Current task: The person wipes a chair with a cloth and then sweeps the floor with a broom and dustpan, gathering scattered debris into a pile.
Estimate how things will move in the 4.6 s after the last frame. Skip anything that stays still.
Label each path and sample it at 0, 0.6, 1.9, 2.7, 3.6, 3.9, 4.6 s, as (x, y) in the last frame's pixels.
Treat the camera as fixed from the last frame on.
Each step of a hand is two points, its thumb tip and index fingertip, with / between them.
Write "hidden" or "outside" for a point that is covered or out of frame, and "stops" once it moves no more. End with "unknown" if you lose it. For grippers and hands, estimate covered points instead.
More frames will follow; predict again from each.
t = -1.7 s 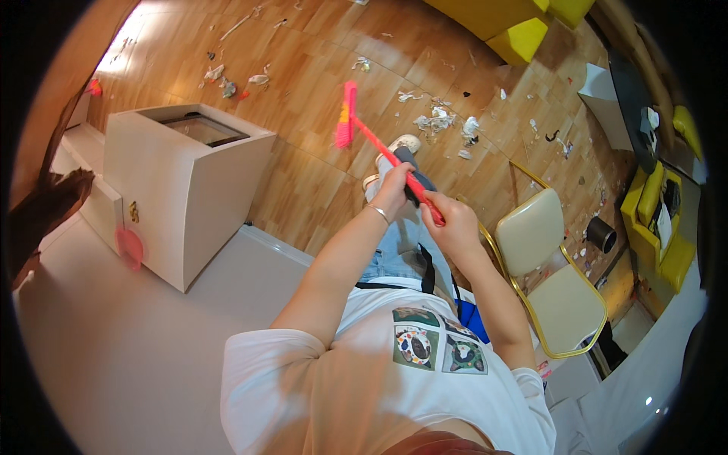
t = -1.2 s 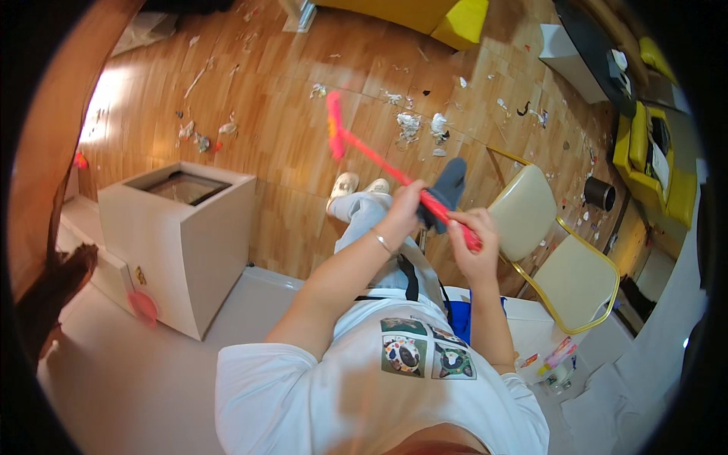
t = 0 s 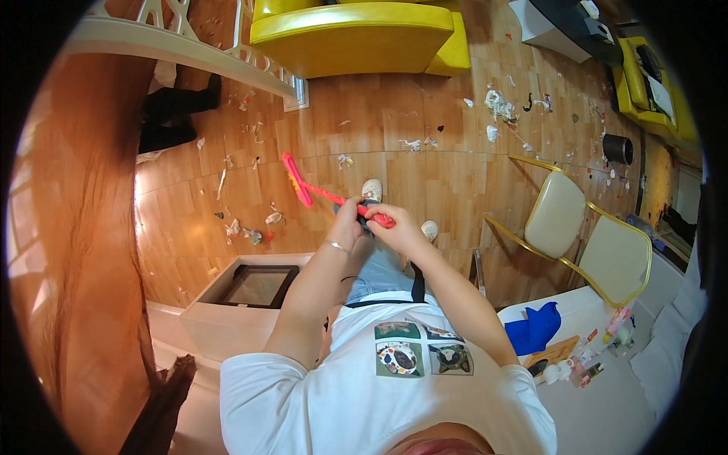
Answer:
red broom with pink head: (330, 197) (391, 150) (450, 163) (517, 129) (586, 102) (577, 134) (526, 211)
dark blue-grey cloth: (365, 213) (434, 177) (466, 186) (515, 162) (566, 124) (562, 147) (535, 178)
left hand: (366, 196)/(371, 199) (425, 166)/(426, 171) (469, 178)/(472, 184) (514, 149)/(514, 154) (572, 127)/(568, 129) (574, 155)/(567, 156) (542, 195)/(546, 195)
right hand: (374, 222)/(373, 216) (427, 193)/(426, 183) (503, 187)/(501, 185) (554, 166)/(553, 163) (584, 123)/(588, 126) (593, 175)/(578, 169) (504, 195)/(503, 194)

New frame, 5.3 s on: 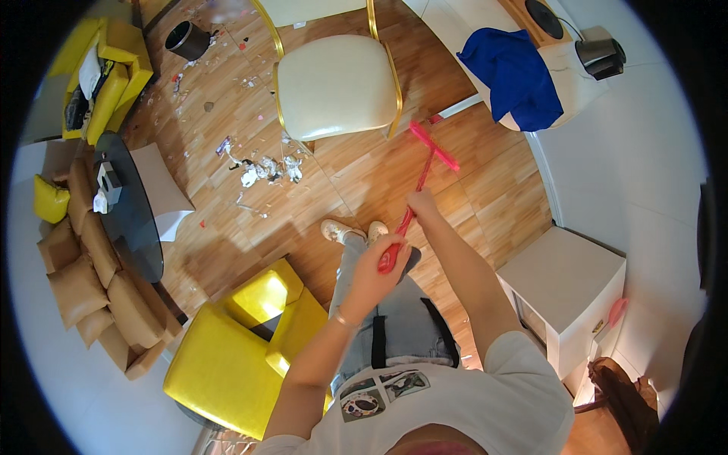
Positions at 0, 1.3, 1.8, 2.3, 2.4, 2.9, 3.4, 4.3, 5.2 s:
red broom with pink head: (420, 187) (265, 214) (278, 146) (301, 116) (306, 111) (340, 78) (332, 64) (268, 96) (246, 118)
dark blue-grey cloth: (408, 258) (240, 246) (285, 171) (322, 120) (327, 111) (327, 90) (305, 80) (211, 149) (179, 188)
cream chair with gold frame: (332, 55) (332, 55) (332, 55) (328, 38) (329, 31) outside stops
left hand: (410, 250)/(404, 246) (270, 214)/(269, 214) (296, 130)/(291, 134) (315, 106)/(310, 111) (320, 102)/(316, 106) (361, 67)/(355, 67) (376, 51)/(361, 52) (251, 115)/(246, 108) (210, 152)/(208, 141)
right hand: (409, 195)/(408, 194) (284, 208)/(279, 217) (327, 136)/(330, 151) (357, 117)/(349, 126) (370, 103)/(363, 111) (378, 60)/(377, 63) (343, 67)/(342, 78) (288, 116)/(290, 114) (271, 133)/(272, 132)

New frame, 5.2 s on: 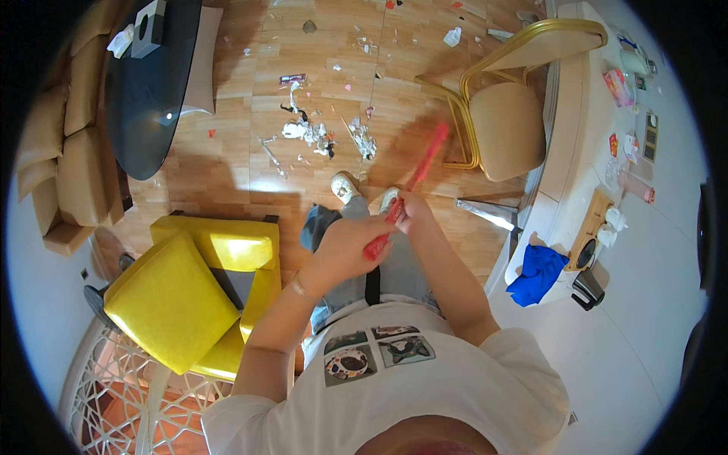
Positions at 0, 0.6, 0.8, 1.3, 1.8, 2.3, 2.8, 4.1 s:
red broom with pink head: (406, 190) (353, 153) (406, 136) (414, 88) (378, 205) (367, 222) (372, 122) (220, 186)
dark blue-grey cloth: (318, 227) (276, 204) (351, 184) (401, 123) (422, 238) (394, 186) (431, 105) (263, 156)
left hand: (389, 246)/(392, 230) (367, 222)/(366, 208) (420, 196)/(416, 178) (457, 137)/(447, 128) (383, 217)/(392, 210) (370, 183)/(381, 178) (396, 90)/(402, 91) (253, 149)/(263, 147)
right hand: (394, 190)/(394, 188) (346, 154)/(347, 155) (393, 140)/(393, 139) (408, 97)/(403, 98) (422, 211)/(416, 206) (393, 196)/(388, 195) (427, 130)/(419, 126) (233, 200)/(230, 194)

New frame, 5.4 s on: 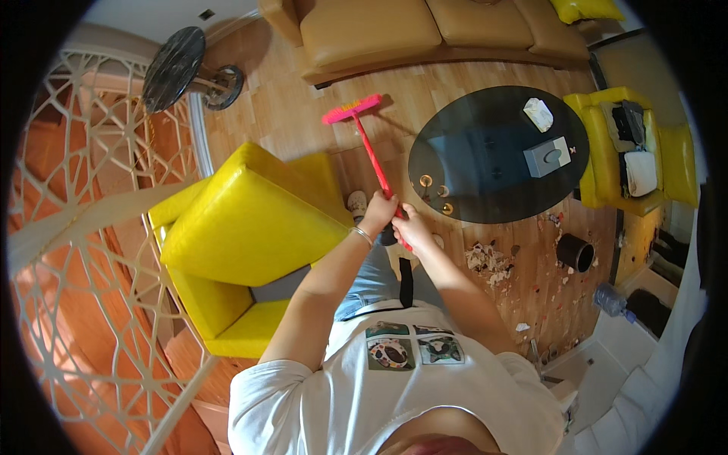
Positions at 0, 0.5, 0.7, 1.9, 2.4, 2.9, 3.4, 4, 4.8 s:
red broom with pink head: (375, 166) (403, 214) (407, 211) (413, 274) (443, 301) (440, 292) (513, 326) (541, 348) (555, 359)
dark blue-grey cloth: (389, 233) (406, 277) (400, 283) (409, 310) (442, 336) (425, 315) (500, 347) (524, 358) (539, 362)
left hand: (395, 196)/(389, 197) (425, 259)/(421, 240) (423, 259)/(421, 239) (417, 294)/(408, 280) (449, 324)/(444, 320) (445, 303)/(442, 302) (512, 336)/(510, 337) (530, 356)/(529, 353) (542, 359)/(541, 358)
right hand: (392, 218)/(398, 205) (415, 274)/(420, 262) (411, 280)/(418, 266) (428, 341)/(428, 324) (458, 361)/(460, 350) (451, 343)/(455, 337) (524, 364)/(524, 360) (539, 385)/(543, 381) (547, 381)/(551, 377)

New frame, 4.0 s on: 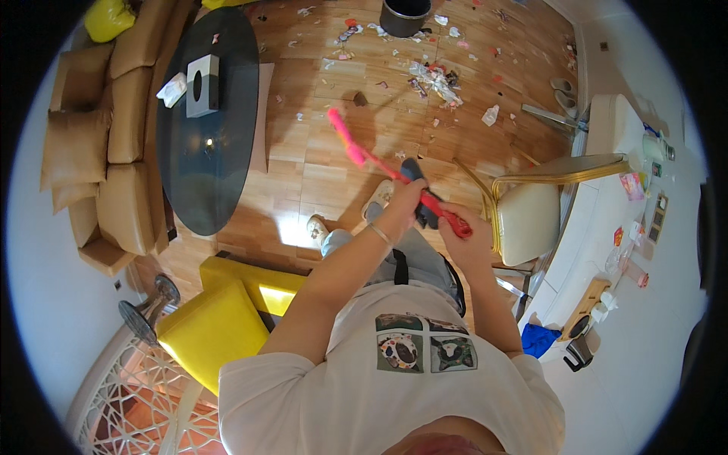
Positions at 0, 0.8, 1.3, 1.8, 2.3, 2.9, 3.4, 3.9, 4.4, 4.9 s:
red broom with pink head: (391, 173) (464, 135) (315, 137) (357, 66) (281, 63) outside outside (200, 0) (192, 11) outside
dark blue-grey cloth: (421, 193) (471, 158) (353, 167) (403, 85) (320, 86) outside outside outside (225, 6) outside
left hand: (425, 181)/(422, 179) (467, 151)/(467, 151) (348, 142)/(348, 143) (391, 78)/(391, 82) (316, 70)/(318, 73) outside outside outside/(228, 0) (215, 2)/(214, 11) outside
right hand: (443, 220)/(444, 206) (465, 190)/(468, 176) (364, 156)/(362, 145) (389, 74)/(389, 68) (314, 45)/(315, 44) outside outside outside outside outside

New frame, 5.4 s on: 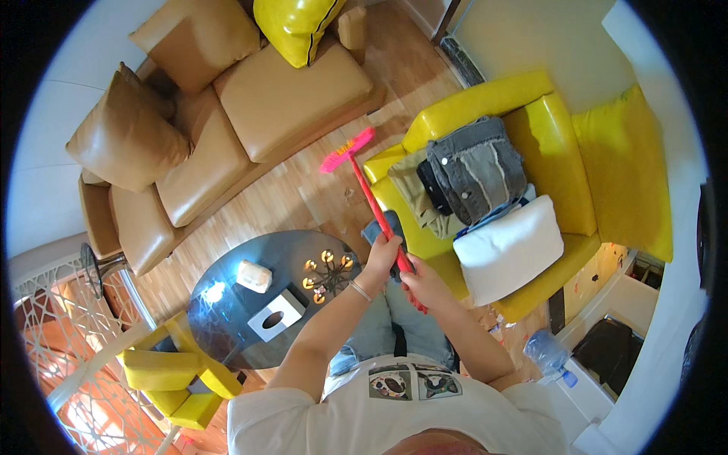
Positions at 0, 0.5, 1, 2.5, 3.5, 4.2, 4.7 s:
red broom with pink head: (378, 214) (412, 131) (428, 70) (357, 144) (384, 278) (381, 300) (386, 342)
dark blue-grey cloth: (386, 232) (431, 178) (419, 133) (372, 202) (401, 290) (375, 312) hidden
left hand: (400, 237)/(400, 235) (428, 151)/(433, 160) (422, 100)/(431, 104) (383, 180)/(384, 182) (405, 294)/(399, 296) (399, 324)/(382, 312) (393, 365)/(386, 351)
right hand: (402, 273)/(400, 257) (430, 170)/(432, 163) (426, 86)/(427, 88) (372, 185)/(371, 182) (407, 325)/(404, 310) (401, 357)/(402, 340) (390, 398)/(395, 382)

